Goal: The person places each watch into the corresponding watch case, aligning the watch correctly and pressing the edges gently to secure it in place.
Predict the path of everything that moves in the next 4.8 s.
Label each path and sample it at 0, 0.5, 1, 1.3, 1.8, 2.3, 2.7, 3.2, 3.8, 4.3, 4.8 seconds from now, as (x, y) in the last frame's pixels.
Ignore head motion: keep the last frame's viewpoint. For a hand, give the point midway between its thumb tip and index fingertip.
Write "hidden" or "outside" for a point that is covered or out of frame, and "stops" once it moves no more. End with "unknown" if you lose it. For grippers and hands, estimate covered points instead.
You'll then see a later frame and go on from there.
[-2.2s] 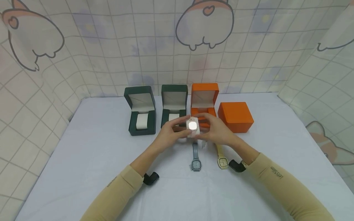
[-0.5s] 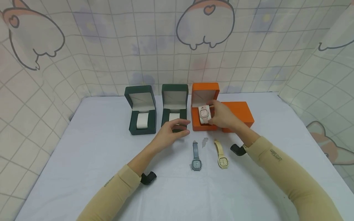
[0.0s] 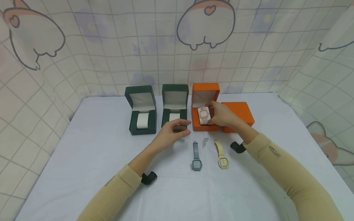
left hand: (189, 127) (190, 127) (192, 122) (193, 119) (194, 111) (195, 102) (195, 97) (195, 96) (197, 94) stops
right hand: (205, 114) (205, 116) (205, 116) (205, 117) (207, 115) (213, 102) (216, 88) (211, 87) (212, 91) (212, 93) (213, 95)

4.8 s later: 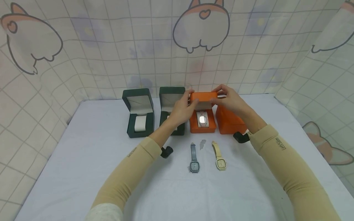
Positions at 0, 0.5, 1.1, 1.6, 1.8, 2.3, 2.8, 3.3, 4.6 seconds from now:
left hand: (195, 96) (195, 99) (197, 100) (198, 103) (198, 104) (199, 105) (199, 107) (199, 108) (200, 112)
right hand: (210, 97) (209, 101) (208, 101) (207, 103) (207, 104) (207, 107) (208, 108) (208, 109) (207, 112)

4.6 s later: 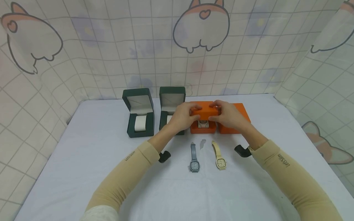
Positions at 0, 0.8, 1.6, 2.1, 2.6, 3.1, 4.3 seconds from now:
left hand: (200, 112) (200, 115) (199, 118) (198, 120) (197, 120) (191, 119) (176, 121)
right hand: (207, 112) (207, 114) (206, 116) (206, 117) (206, 117) (209, 118) (217, 138)

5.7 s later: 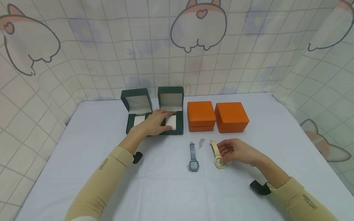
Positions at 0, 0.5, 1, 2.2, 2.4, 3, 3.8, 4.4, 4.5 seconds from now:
pale yellow watch: (218, 158) (217, 157) (217, 156) (214, 150) (215, 149) (214, 149) (213, 148) stops
left hand: (172, 120) (172, 120) (172, 120) (172, 119) (172, 118) (172, 114) (168, 113) (170, 117) (170, 117)
right hand: (215, 152) (215, 154) (214, 153) (212, 146) (212, 145) (211, 145) (210, 144) stops

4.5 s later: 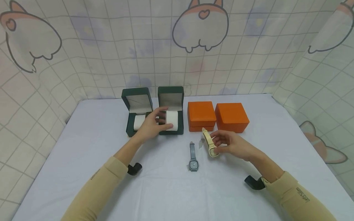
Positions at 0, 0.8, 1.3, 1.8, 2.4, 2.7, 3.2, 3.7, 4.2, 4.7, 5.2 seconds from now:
pale yellow watch: (212, 147) (207, 143) (204, 141) (202, 140) (200, 141) (198, 142) (197, 142) (196, 140) (195, 137) (197, 136) (197, 136)
white watch cushion: (172, 120) (175, 126) (180, 132) (184, 137) (186, 138) (187, 140) (187, 140) (186, 138) stops
left hand: (170, 117) (173, 122) (178, 127) (182, 132) (184, 133) (185, 134) (184, 133) (182, 131) (180, 129) (182, 131) (183, 133)
right hand: (209, 143) (205, 140) (202, 135) (199, 135) (197, 135) (196, 135) (194, 136) (194, 136) (193, 139) (192, 136) (192, 136)

